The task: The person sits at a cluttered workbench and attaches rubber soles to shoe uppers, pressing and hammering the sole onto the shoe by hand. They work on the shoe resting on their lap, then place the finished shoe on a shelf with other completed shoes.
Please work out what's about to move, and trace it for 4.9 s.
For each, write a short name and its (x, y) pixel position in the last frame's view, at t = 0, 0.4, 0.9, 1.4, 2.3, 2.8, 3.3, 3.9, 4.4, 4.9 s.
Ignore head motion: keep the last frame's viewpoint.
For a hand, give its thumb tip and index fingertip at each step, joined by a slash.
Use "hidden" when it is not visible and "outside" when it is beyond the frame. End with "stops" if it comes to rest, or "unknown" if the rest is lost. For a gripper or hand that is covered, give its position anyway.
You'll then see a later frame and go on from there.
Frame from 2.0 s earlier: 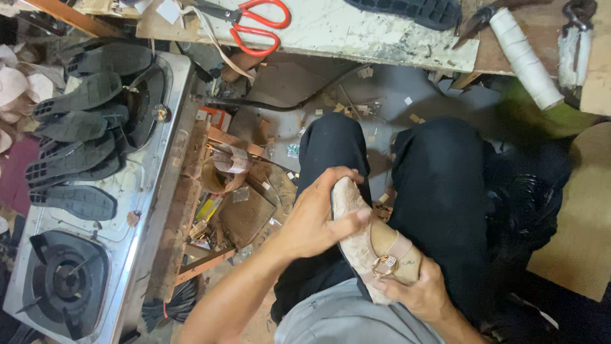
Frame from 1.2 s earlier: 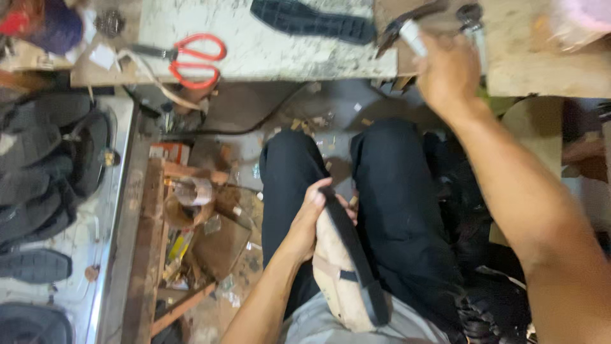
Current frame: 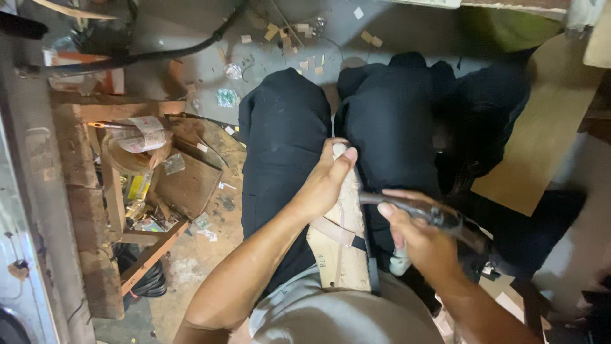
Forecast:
beige buckled shoe with black sole: (344, 227) (332, 242) (333, 239) (337, 236) (371, 302) (397, 337) (395, 260) (338, 189) (340, 189) (341, 194)
hammer with white wrapped handle: (420, 222) (422, 243) (423, 219) (419, 202) (481, 332) (506, 343) (508, 339) (416, 343) (426, 265) (418, 221)
left hand: (349, 152)/(349, 146) (340, 162)/(355, 159) (356, 164)/(349, 150) (374, 213)/(361, 164) (378, 315)/(391, 270) outside/(432, 301) outside/(406, 312) (325, 193)/(364, 203) (329, 198)/(360, 203) (332, 208)/(361, 213)
right hand: (386, 209)/(385, 196) (401, 219)/(392, 202) (390, 211)/(378, 202) (400, 203)/(388, 201) (417, 310)/(409, 280) (446, 316)/(434, 281) (456, 298)/(467, 257) (372, 296)/(379, 280) (386, 244)/(389, 234) (396, 213)/(394, 220)

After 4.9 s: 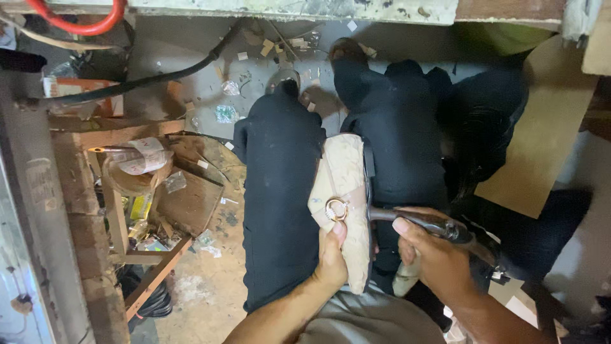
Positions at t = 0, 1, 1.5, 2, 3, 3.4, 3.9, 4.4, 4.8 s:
beige buckled shoe with black sole: (345, 208) (352, 237) (357, 232) (358, 225) (348, 261) outside outside (357, 307) (340, 203)
hammer with white wrapped handle: (425, 234) (429, 243) (450, 236) (454, 223) (460, 270) outside (479, 310) outside (456, 278)
left hand: (337, 224)/(367, 226) (350, 190)/(345, 174) (355, 183)/(359, 169) (364, 182)/(363, 171) (361, 294)/(352, 235) outside/(370, 335) outside/(365, 334) (273, 301)/(315, 271) (337, 221)/(347, 202)
right hand: (401, 225)/(400, 232) (405, 234)/(393, 228) (416, 231)/(396, 220) (409, 227)/(397, 211) (427, 272)/(402, 243) outside/(409, 331) (424, 317)/(411, 271) outside (427, 271)/(419, 239)

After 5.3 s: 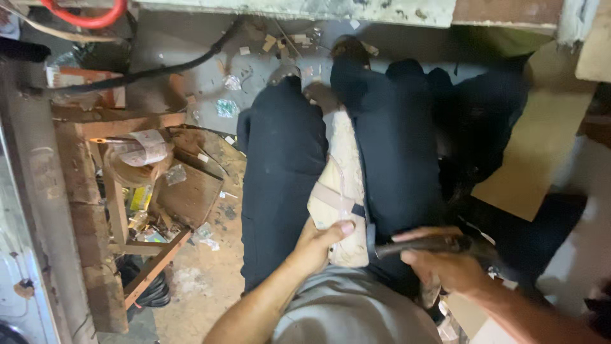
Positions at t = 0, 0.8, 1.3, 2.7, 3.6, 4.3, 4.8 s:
beige buckled shoe with black sole: (342, 191) (344, 200) (348, 208) (338, 161) (349, 163) (354, 167) (367, 157)
hammer with white wrapped handle: (434, 252) (426, 239) (431, 245) (418, 199) (410, 239) (399, 203) (492, 297)
left hand: (347, 228)/(349, 201) (349, 236)/(353, 213) (349, 253)/(349, 205) (285, 155)/(280, 139) (298, 153)/(290, 137) (306, 172)/(287, 137) (334, 187)/(341, 122)
right hand: (405, 255)/(392, 239) (396, 240)/(390, 234) (407, 253)/(406, 247) (403, 232)/(415, 216) (386, 268)/(397, 255) (388, 217)/(404, 202) (399, 232)/(408, 216)

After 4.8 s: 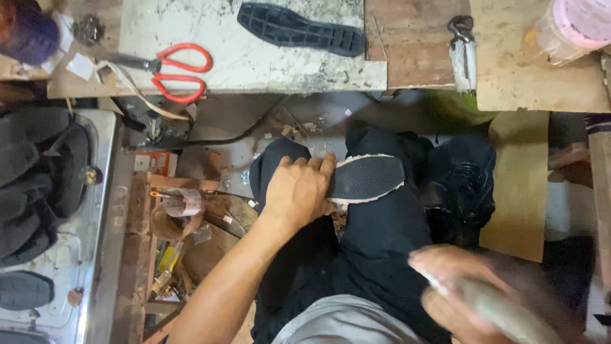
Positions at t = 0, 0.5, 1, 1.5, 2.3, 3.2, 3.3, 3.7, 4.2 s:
beige buckled shoe with black sole: (349, 180) (353, 182) (344, 183) (353, 187) (342, 178) (335, 172) (334, 169) (332, 166) (325, 166)
hammer with white wrapped handle: (482, 301) (416, 224) (409, 212) (520, 295) (504, 271) (401, 197) (521, 243) (355, 205) (400, 152)
left hand: (328, 207)/(327, 155) (331, 211)/(330, 156) (329, 212)/(322, 164) (333, 217)/(329, 161) (323, 208)/(319, 158) (305, 200)/(288, 161) (303, 199)/(288, 161) (303, 195)/(287, 158) (298, 180)/(286, 143)
right hand: (389, 248)/(395, 235) (404, 242)/(413, 231) (395, 241)/(401, 228) (424, 253)/(425, 246) (437, 237)/(431, 228) (398, 229)/(405, 217) (422, 236)/(415, 227) (348, 238)/(347, 219) (387, 175)/(399, 169)

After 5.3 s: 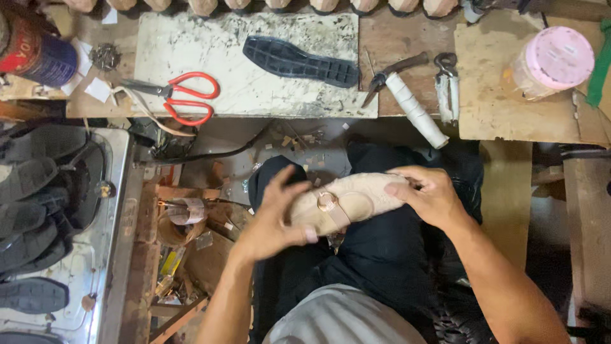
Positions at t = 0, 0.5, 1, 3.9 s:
beige buckled shoe with black sole: (346, 202) (339, 235) (339, 246) hidden
left hand: (312, 230)/(305, 183) (333, 256)/(335, 218) (334, 264)/(342, 233) outside
right hand: (388, 185)/(388, 174) (365, 202)/(360, 189) (370, 207)/(364, 193) (324, 167)/(325, 145)

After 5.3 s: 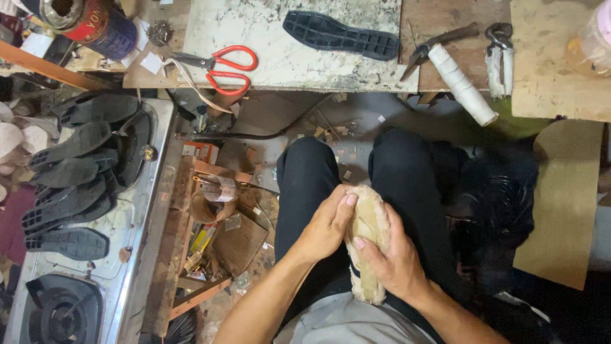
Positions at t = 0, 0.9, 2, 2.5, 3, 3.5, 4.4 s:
beige shoe upper without sole: (368, 244) (372, 236) (380, 252) (366, 249) (359, 245) (353, 240) (354, 229)
black rubber sole: (341, 35) (341, 35) (341, 35) (341, 35) (341, 35) (341, 35) (403, 91)
left hand: (351, 198)/(361, 197) (362, 223)/(359, 197) (377, 210)/(391, 197) (359, 195)/(366, 187) (345, 188)/(354, 185) (335, 183)/(345, 177) (339, 190)/(334, 168)
right hand: (361, 240)/(381, 201) (373, 228)/(388, 198) (399, 221)/(379, 211) (381, 231)/(377, 205) (369, 240)/(374, 209) (366, 151)/(365, 131) (424, 90)/(414, 83)

